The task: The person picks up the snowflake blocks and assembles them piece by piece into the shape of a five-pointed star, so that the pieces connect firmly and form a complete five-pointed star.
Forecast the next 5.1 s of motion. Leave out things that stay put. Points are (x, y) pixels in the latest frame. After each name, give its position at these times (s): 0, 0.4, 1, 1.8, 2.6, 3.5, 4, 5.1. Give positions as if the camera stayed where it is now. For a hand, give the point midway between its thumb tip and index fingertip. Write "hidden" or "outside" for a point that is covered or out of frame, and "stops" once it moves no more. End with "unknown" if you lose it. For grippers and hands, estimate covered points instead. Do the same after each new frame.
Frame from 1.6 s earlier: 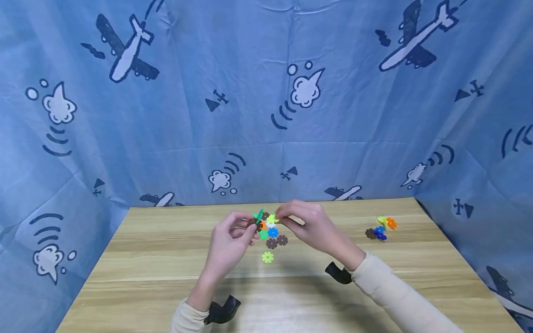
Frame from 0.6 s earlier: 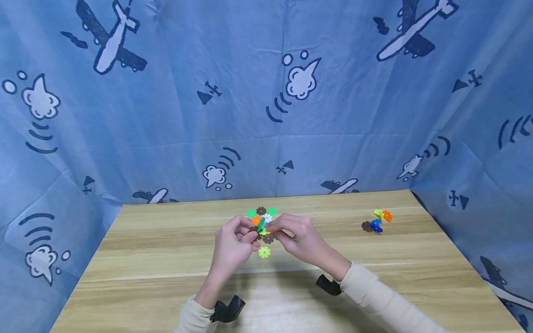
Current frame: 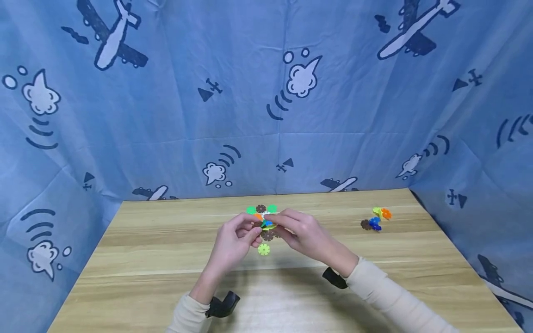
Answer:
joined green and brown snowflake blocks: (265, 227) (273, 214) (356, 202) (365, 231) stops
yellow-green snowflake block: (269, 228) (282, 220) (358, 205) (365, 234) stops
yellow-green snowflake block: (264, 249) (264, 249) (264, 249) (265, 249) (264, 248) (250, 210) (250, 216) (259, 217)
brown snowflake block: (279, 233) (279, 233) (279, 233) (279, 233) (279, 233) (279, 233) (278, 232) (278, 201)
left hand: (271, 227) (269, 221) (269, 236) (274, 253) (272, 252) (261, 213) (261, 219) (268, 219)
right hand: (278, 225) (293, 216) (367, 205) (375, 237) (377, 236) (298, 207) (287, 233) (289, 203)

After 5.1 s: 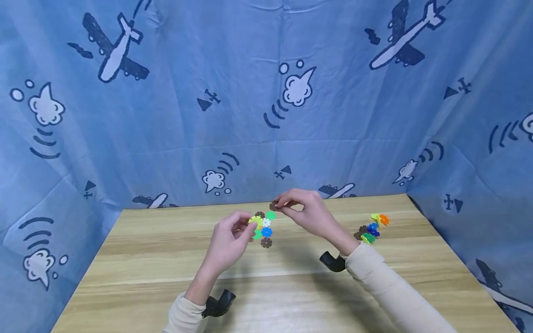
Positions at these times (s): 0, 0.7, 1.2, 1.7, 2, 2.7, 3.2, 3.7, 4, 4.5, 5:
yellow-green snowflake block: (256, 222) (259, 223) (260, 226) (259, 227) (254, 225) (217, 221) (207, 219) (207, 220) (211, 219) (235, 219) (256, 221)
brown snowflake block: (275, 205) (270, 213) (268, 220) (265, 224) (263, 223) (219, 210) (207, 209) (207, 210) (211, 210) (240, 209) (263, 212)
brown snowflake block: (266, 242) (266, 242) (266, 242) (266, 242) (266, 242) (266, 242) (265, 241) (265, 239) (268, 233) (269, 207) (273, 216)
left hand: (266, 224) (269, 226) (270, 228) (268, 231) (265, 227) (228, 219) (215, 217) (215, 218) (220, 219) (246, 219) (266, 223)
right hand: (286, 208) (282, 217) (278, 221) (278, 226) (275, 223) (283, 216) (276, 242) (276, 242) (279, 232) (282, 211) (288, 219)

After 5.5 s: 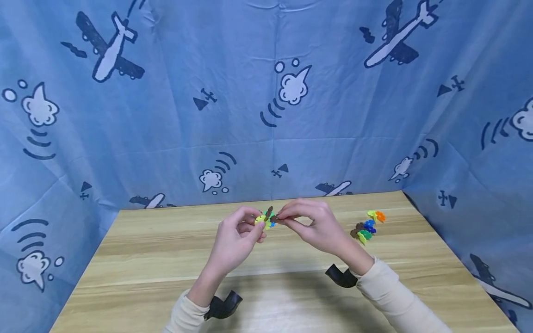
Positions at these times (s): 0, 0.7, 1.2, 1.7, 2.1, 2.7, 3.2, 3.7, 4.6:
yellow-green snowflake block: (263, 221) (264, 232) (268, 233) (269, 234) (305, 216) (344, 231) (350, 240) stops
brown snowflake block: (269, 213) (272, 224) (288, 221) (303, 219) (314, 218) (352, 231) (359, 239) (358, 241) (358, 244)
brown snowflake block: (275, 219) (273, 231) (276, 230) (276, 233) (317, 217) (357, 230) (363, 238) stops
brown snowflake block: (242, 226) (242, 226) (242, 226) (242, 226) (242, 226) (242, 226) (243, 224) (242, 228) (228, 212)
left hand: (273, 223) (272, 234) (274, 230) (273, 228) (256, 227) (247, 224) (253, 227) (248, 229) (236, 210)
right hand: (288, 221) (287, 231) (283, 229) (287, 233) (320, 221) (358, 235) (362, 242) (360, 233) (280, 216)

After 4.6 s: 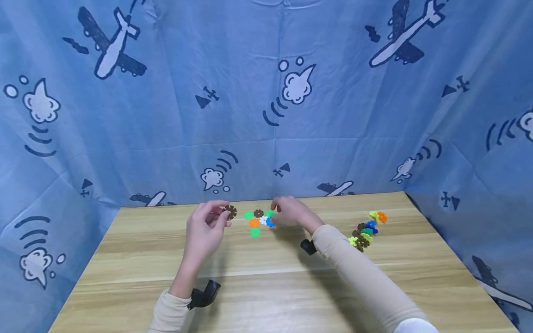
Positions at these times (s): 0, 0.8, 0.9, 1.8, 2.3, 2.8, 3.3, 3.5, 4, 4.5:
brown snowflake block: (231, 212) (246, 215) (247, 215) (267, 224) (266, 237) (259, 231) (237, 222) (226, 219) (219, 217) (221, 217)
blue snowflake block: (271, 222) (271, 207) (271, 200) (275, 217) (270, 232) (265, 225) (241, 214) (229, 210) (219, 207) (220, 207)
left hand: (238, 209) (253, 212) (256, 211) (276, 219) (272, 231) (268, 224) (244, 218) (233, 214) (226, 213) (227, 213)
right hand: (281, 215) (279, 210) (279, 203) (287, 216) (284, 226) (278, 222) (275, 212) (268, 218) (263, 230) (267, 234)

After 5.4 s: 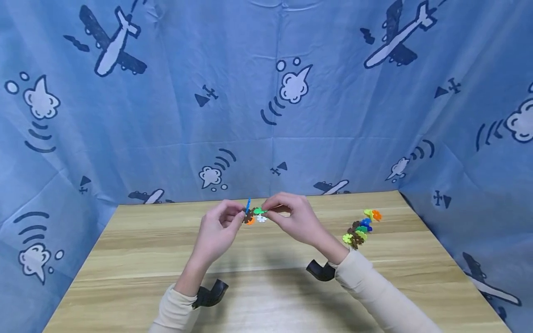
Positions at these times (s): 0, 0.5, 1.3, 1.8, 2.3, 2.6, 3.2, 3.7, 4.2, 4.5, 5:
brown snowflake block: (248, 216) (254, 221) (256, 223) (256, 224) (247, 223) (229, 223) (207, 221) (202, 221) (208, 221) (213, 221) (231, 222)
blue snowflake block: (248, 206) (257, 212) (260, 214) (259, 215) (251, 214) (234, 213) (213, 217) (208, 218) (215, 219) (220, 218) (239, 220)
green snowflake block: (259, 211) (265, 217) (264, 220) (264, 221) (257, 217) (238, 219) (214, 224) (207, 225) (212, 226) (218, 226) (236, 227)
left hand: (254, 213) (262, 218) (262, 221) (264, 219) (255, 217) (239, 216) (217, 215) (211, 215) (216, 216) (222, 215) (241, 217)
right hand: (272, 212) (277, 219) (276, 221) (274, 221) (274, 214) (280, 197) (277, 205) (274, 214) (281, 211) (272, 205) (269, 214)

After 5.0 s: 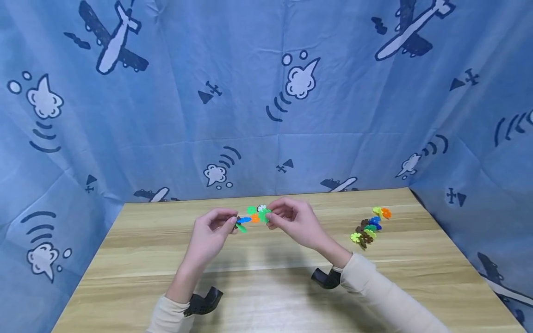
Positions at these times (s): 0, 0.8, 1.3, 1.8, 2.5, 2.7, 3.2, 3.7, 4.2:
brown snowflake block: (236, 222) (247, 223) (250, 227) (249, 224) (247, 214) (246, 217) (240, 219) (231, 221) (230, 220)
blue snowflake block: (244, 220) (253, 222) (256, 224) (257, 227) (256, 220) (254, 223) (249, 223) (242, 223) (240, 223)
green snowflake block: (242, 228) (251, 230) (255, 233) (252, 233) (249, 223) (248, 227) (244, 227) (235, 227) (234, 227)
green snowflake block: (264, 215) (266, 218) (266, 220) (265, 228) (266, 224) (265, 227) (260, 227) (254, 225) (251, 224)
left hand: (246, 217) (256, 219) (258, 221) (258, 219) (267, 215) (268, 220) (264, 222) (258, 224) (256, 225)
right hand: (275, 214) (277, 214) (276, 218) (277, 228) (277, 226) (276, 228) (349, 233) (373, 237) (374, 234)

